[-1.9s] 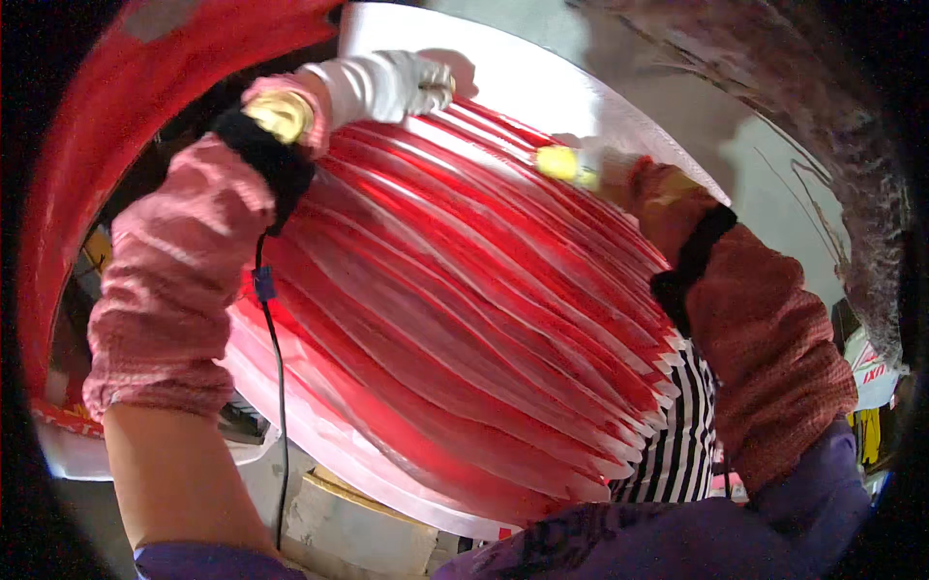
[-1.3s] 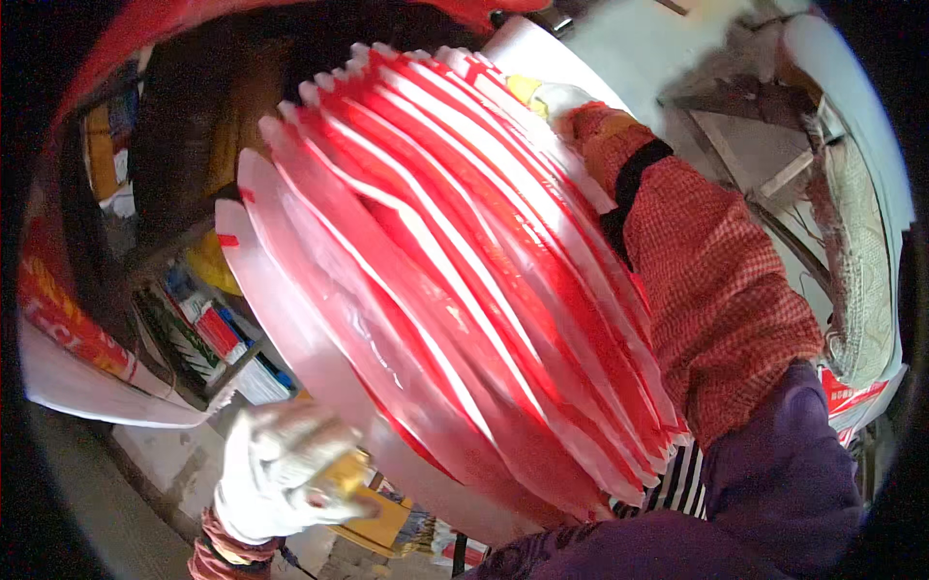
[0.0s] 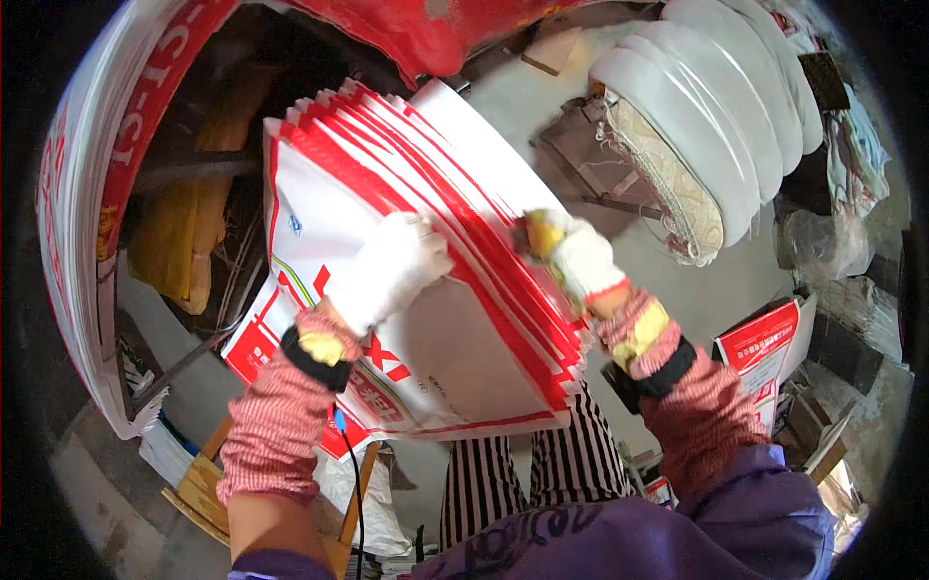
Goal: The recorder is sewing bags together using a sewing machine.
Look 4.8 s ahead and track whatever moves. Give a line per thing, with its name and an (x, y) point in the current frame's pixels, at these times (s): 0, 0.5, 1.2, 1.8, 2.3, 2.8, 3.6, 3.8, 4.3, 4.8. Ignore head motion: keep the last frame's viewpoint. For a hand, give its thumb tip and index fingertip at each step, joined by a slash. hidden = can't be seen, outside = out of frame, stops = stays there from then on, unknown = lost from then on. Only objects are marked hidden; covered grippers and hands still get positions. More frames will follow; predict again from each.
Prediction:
stack of red and white woven bags: (421, 275) (411, 284) (424, 275) (433, 268) (404, 268) (421, 252) (409, 254) (415, 272) (463, 314) (527, 326)
white tie string: hidden hidden hidden hidden hidden hidden hidden (333, 184) (393, 278) (393, 276)
left hand: (424, 272)/(427, 270) (449, 252)/(452, 246) (378, 218)/(388, 194) (391, 195)/(394, 180) (424, 167)/(429, 134) (403, 121)/(364, 114) (346, 171)/(348, 158) (307, 198)/(312, 201) (372, 290)/(370, 280) (359, 282)/(362, 281)
right hand: (533, 224)/(518, 221) (505, 306)/(510, 299) (541, 345)/(563, 312) (546, 336)/(547, 317) (544, 294)/(549, 259) (533, 269)/(528, 247) (536, 268)/(529, 242) (528, 263)/(520, 238) (540, 257)/(537, 226) (483, 353)/(484, 326)

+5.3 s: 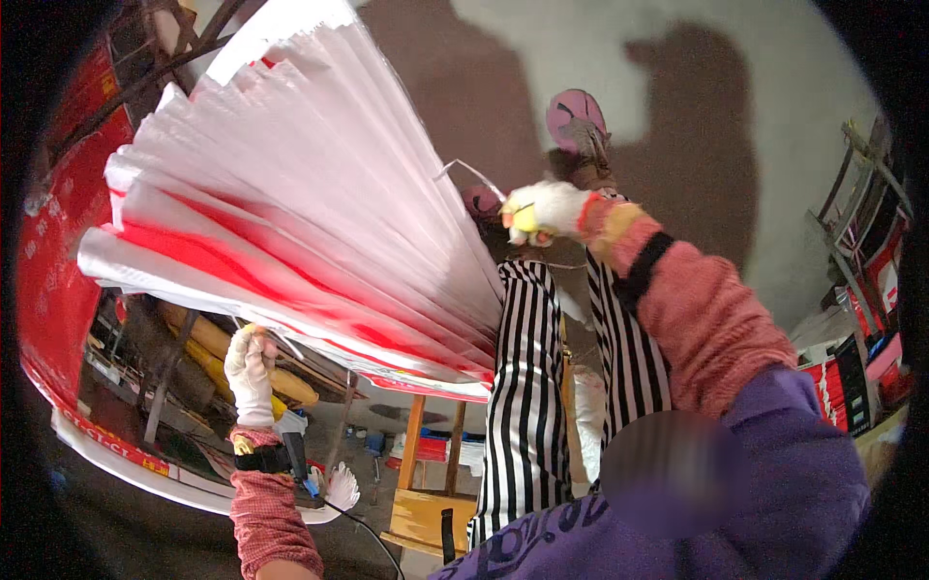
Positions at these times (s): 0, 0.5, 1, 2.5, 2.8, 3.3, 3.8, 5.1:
white tie string: (467, 170) (451, 333) (403, 241) (405, 243) (392, 273) (422, 209) (422, 241) (479, 266)
left hand: (259, 338)/(264, 334) (379, 355)/(390, 352) (442, 275)/(444, 267) (354, 305)/(362, 289) (361, 288)/(378, 316) (362, 263)/(364, 266) (519, 295)/(535, 262) (452, 229)/(462, 218)
right hand: (511, 227)/(507, 227) (489, 282)/(488, 284) (433, 250)/(423, 247) (433, 202)/(427, 205) (438, 261)/(436, 251) (478, 192)/(481, 186) (478, 260)/(471, 248) (477, 216)/(483, 192)

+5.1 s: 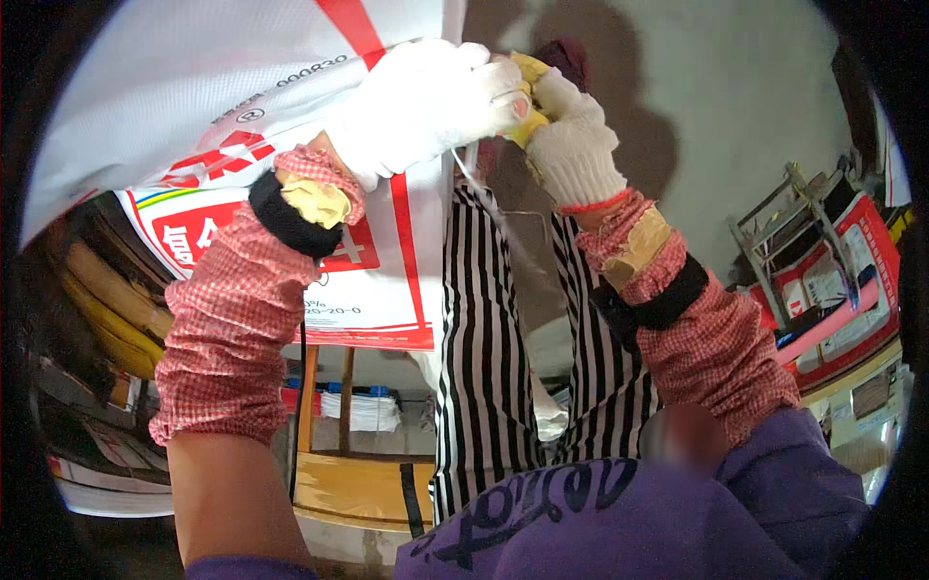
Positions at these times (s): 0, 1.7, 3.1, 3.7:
white tie string: (472, 167) outside hidden hidden
white tie string: hidden (242, 302) (490, 345) (494, 297)
left hand: (479, 107)/(497, 99) (236, 278)/(237, 275) (455, 356)/(459, 348) (471, 343)/(476, 332)
right hand: (500, 106)/(506, 86) (626, 219)/(629, 204) (503, 231)/(503, 208) (537, 334)/(542, 328)

